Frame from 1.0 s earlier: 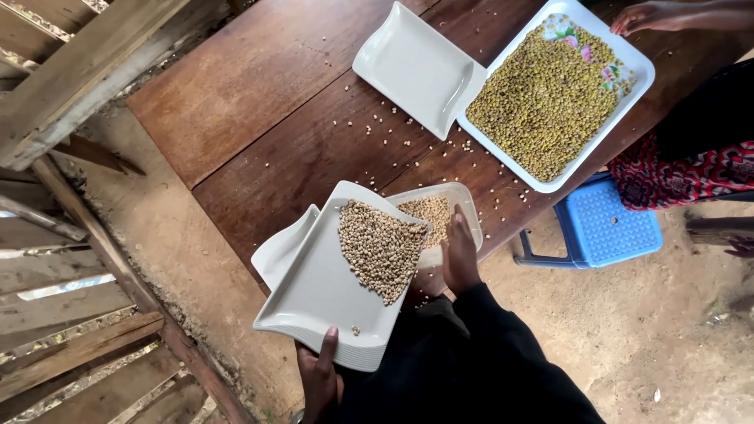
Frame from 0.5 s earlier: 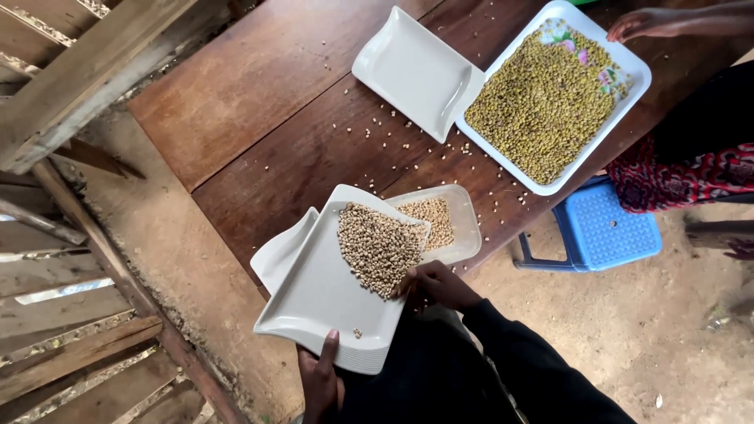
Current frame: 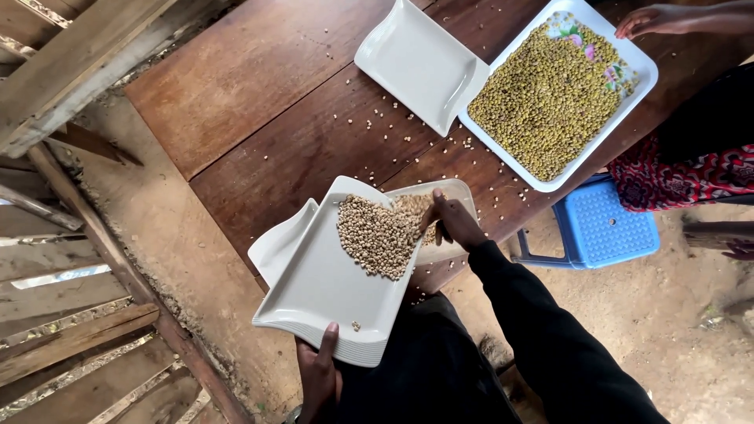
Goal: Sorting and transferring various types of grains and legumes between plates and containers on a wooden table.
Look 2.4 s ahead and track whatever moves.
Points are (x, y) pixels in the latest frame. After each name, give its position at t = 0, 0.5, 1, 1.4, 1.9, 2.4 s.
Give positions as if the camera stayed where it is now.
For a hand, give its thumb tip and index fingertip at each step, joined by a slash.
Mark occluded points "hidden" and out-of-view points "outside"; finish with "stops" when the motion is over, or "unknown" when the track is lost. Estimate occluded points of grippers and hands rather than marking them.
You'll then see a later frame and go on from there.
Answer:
white rectangular plate with ribbed wavy rim: (341, 272) (344, 273) (344, 276) (344, 276) (356, 278) (423, 263)
left hand: (333, 325)/(313, 306) (339, 328)/(316, 306) (342, 330)/(314, 308) (342, 332)/(316, 308) (368, 344)/(341, 316) (393, 328)/(359, 308)
right hand: (436, 191)/(423, 232) (417, 225)/(424, 262) (427, 217)/(421, 257) (437, 204)/(438, 239) (407, 291)/(404, 272) (461, 260)/(449, 262)

